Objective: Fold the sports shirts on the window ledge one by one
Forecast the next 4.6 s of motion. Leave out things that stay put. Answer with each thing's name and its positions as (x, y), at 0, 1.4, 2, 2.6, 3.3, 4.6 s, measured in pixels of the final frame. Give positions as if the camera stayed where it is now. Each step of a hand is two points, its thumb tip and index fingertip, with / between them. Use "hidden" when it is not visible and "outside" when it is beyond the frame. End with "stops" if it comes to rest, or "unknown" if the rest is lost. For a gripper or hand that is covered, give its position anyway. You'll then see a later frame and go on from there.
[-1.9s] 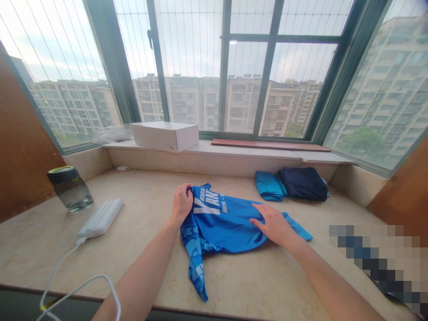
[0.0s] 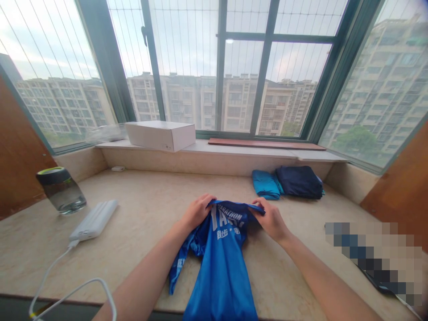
blue Yantai Marathon sports shirt: (221, 263) (204, 232) (197, 243) (193, 243) (191, 237) (215, 246)
left hand: (212, 205)/(218, 202) (186, 156)/(183, 150) (195, 203)/(193, 195) (201, 207)/(195, 200) (199, 209)/(200, 196) (199, 201)/(198, 195)
right hand: (251, 209)/(249, 204) (245, 165)/(246, 161) (235, 259)/(226, 245) (222, 238)/(218, 242) (198, 224)/(189, 214) (272, 258)/(279, 274)

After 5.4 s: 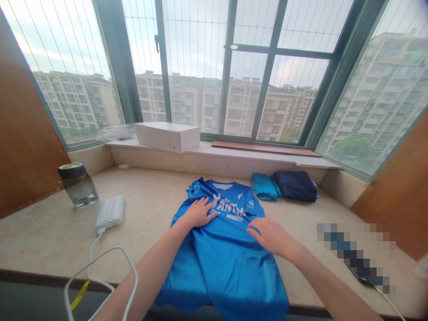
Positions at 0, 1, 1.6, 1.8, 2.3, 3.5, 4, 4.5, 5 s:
blue Yantai Marathon sports shirt: (221, 243) (221, 239) (218, 240) (216, 240) (216, 240) (216, 240) (213, 239) (212, 238) (212, 235)
left hand: (217, 214)/(215, 201) (190, 192)/(190, 187) (186, 195)/(186, 195) (179, 195)/(183, 192) (182, 195)/(183, 197) (201, 201)/(203, 195) (201, 200)/(199, 188) (196, 191)/(197, 189) (188, 188)/(188, 188)
right hand: (247, 230)/(246, 225) (254, 175)/(251, 176) (225, 199)/(230, 192) (226, 196)/(231, 191) (228, 198)/(229, 194) unknown

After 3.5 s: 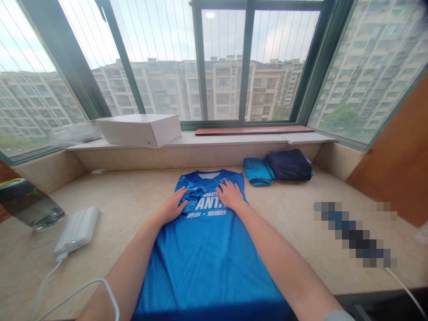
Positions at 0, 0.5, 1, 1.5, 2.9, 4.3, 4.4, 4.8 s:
blue Yantai Marathon sports shirt: (209, 239) (206, 238) (205, 236) (204, 233) (205, 230) (207, 241) stops
left hand: (187, 200)/(190, 192) (187, 199)/(183, 185) (180, 189)/(182, 186) (171, 187)/(172, 187) (188, 185)/(186, 181) (189, 209)/(187, 198) (191, 219)/(188, 205) (188, 215)/(183, 201)

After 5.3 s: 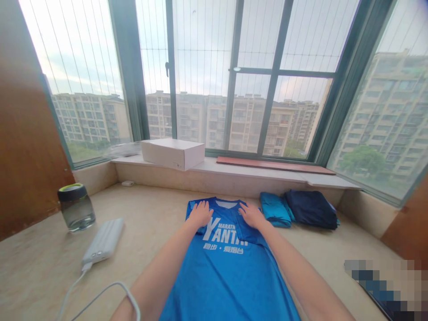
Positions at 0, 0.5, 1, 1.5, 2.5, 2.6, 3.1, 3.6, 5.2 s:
blue Yantai Marathon sports shirt: (224, 260) (224, 254) (220, 263) (221, 271) (220, 284) (220, 282) (221, 280) (220, 256) (221, 295)
left hand: (212, 210)/(209, 203) (209, 207)/(208, 203) (199, 211)/(207, 205) (198, 220)/(212, 211) (187, 225)/(192, 226) (186, 222)/(191, 221) (188, 211)/(189, 214) (194, 180)/(195, 179) (177, 236)/(179, 226)
right hand: (240, 210)/(241, 204) (240, 210)/(239, 205) (249, 238)/(239, 232) (251, 235)/(240, 222) (252, 227)/(245, 223) (253, 221)/(248, 218) (258, 224)/(253, 220) (262, 180)/(259, 178) (266, 252)/(259, 250)

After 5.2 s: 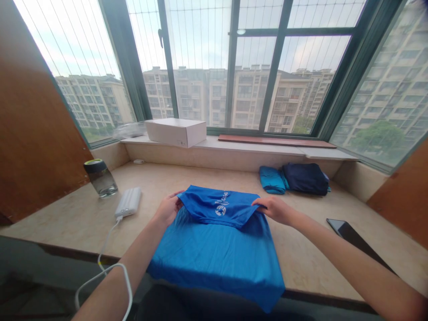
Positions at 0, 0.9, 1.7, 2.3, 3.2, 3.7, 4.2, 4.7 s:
left hand: (184, 198)/(184, 191) (185, 201)/(186, 198) (184, 199)/(181, 202) (191, 203)/(190, 202) (187, 183)/(189, 180) (169, 189)/(175, 185) (159, 214)/(167, 207) (169, 232)/(168, 222)
right hand: (257, 209)/(251, 207) (257, 215)/(266, 225) (259, 194)/(258, 188) (252, 218)/(248, 210) (249, 185)/(250, 179) (255, 187)/(256, 182) (270, 211)/(264, 205) (272, 247)/(264, 234)

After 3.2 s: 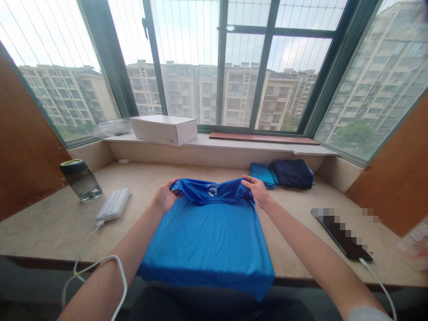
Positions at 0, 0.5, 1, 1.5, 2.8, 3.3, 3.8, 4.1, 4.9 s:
blue Yantai Marathon sports shirt: (211, 230) (207, 235) (208, 240) (208, 240) (211, 230) (215, 218) stops
left hand: (177, 183)/(180, 180) (158, 190)/(165, 186) (148, 216)/(157, 208) (160, 233)/(158, 224) (198, 199)/(196, 191) (203, 199)/(202, 191) (194, 222)/(197, 221) (197, 230)/(201, 225) (167, 245)/(173, 245)
right hand: (240, 182)/(242, 177) (246, 184)/(247, 179) (261, 206)/(255, 200) (263, 240)/(255, 228) (230, 200)/(228, 192) (234, 209)/(231, 199) (236, 224)/(231, 223) (245, 229)/(238, 227) (267, 242)/(262, 243)

